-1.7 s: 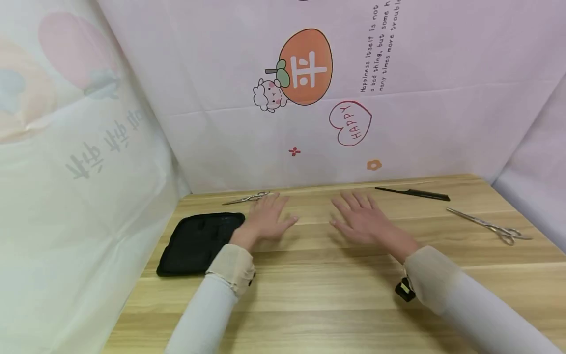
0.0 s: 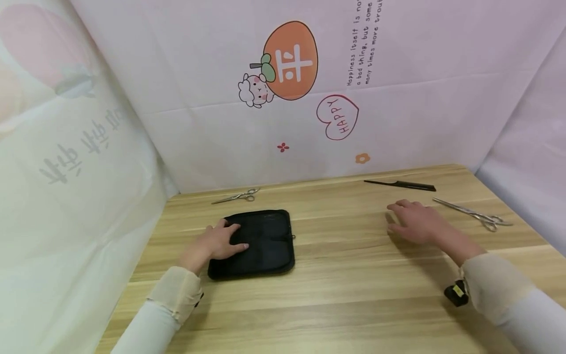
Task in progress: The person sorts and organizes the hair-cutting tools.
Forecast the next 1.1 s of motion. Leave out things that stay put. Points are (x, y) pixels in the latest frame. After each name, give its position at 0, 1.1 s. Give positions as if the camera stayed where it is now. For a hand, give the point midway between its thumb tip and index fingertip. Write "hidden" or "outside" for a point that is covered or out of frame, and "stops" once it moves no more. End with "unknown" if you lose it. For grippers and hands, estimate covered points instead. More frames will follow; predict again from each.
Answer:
black zippered tool case: (253, 243) (310, 249)
left hand: (249, 234) (299, 243)

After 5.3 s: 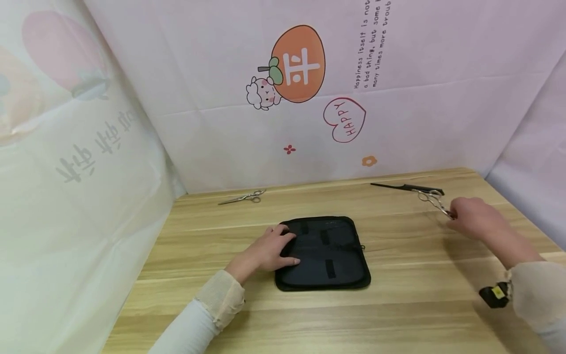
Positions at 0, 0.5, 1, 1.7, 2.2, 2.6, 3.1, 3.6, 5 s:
silver thinning shears: hidden (399, 212) (367, 225) (340, 236) (328, 242) (326, 245) (311, 246) (306, 246) (280, 238)
left hand: (303, 248) (300, 251) (301, 251) (304, 250) (309, 247) (321, 246) (319, 249) (314, 249) (283, 241)

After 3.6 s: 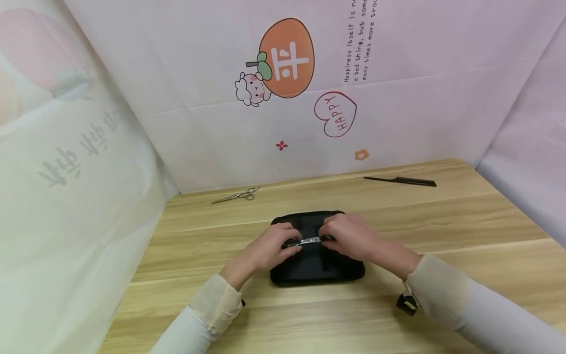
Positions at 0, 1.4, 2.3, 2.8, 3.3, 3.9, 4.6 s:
silver thinning shears: (300, 242) (274, 235) (269, 233) (268, 231) (268, 230) (273, 227) (275, 226)
left hand: (308, 245) (277, 238) (272, 237) (270, 234) (274, 232) stops
right hand: (328, 245) (347, 248) (347, 250) unknown

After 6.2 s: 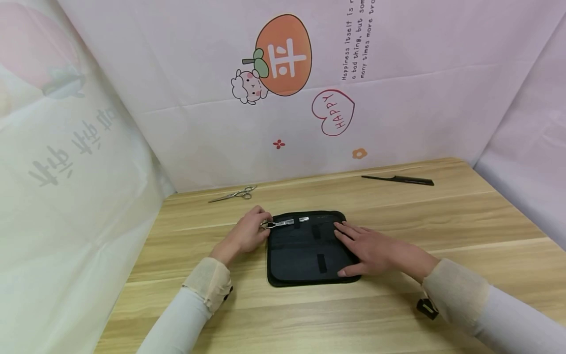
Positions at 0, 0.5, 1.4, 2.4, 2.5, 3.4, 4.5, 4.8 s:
silver thinning shears: (279, 223) (280, 223) (286, 222) (290, 222) (290, 222) (298, 222) (302, 221) (303, 221)
left hand: (277, 225) (278, 224) (284, 222) (284, 225) (283, 226) (289, 226) (294, 227) (295, 227)

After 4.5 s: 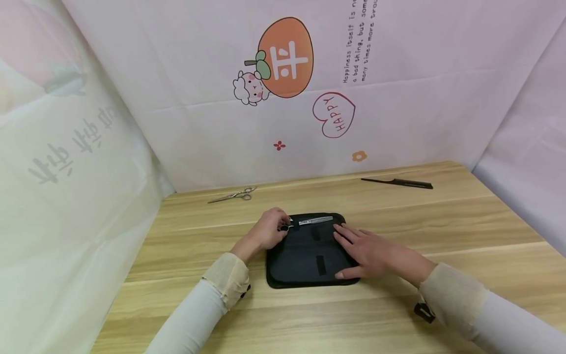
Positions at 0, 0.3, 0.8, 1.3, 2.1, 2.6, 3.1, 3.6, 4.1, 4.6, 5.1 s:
silver pointed cutting scissors: (233, 197) (233, 197) (233, 197) (233, 197) (233, 197) (233, 195) (232, 200) (235, 205) (245, 212) (249, 215) (252, 218)
left hand: (294, 228) (295, 228) (293, 225) (292, 225) (252, 206) (231, 202) (230, 208) (231, 213) (238, 220) (243, 225) (243, 228)

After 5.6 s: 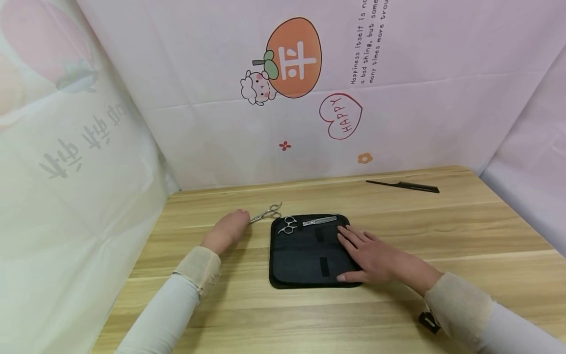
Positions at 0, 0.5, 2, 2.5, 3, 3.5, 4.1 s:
silver pointed cutting scissors: (258, 217) (257, 217) (299, 231) (307, 237) (314, 236) (334, 229) (347, 230)
left hand: (248, 227) (246, 228) (284, 237) (294, 243) (302, 242) (293, 236) (290, 236)

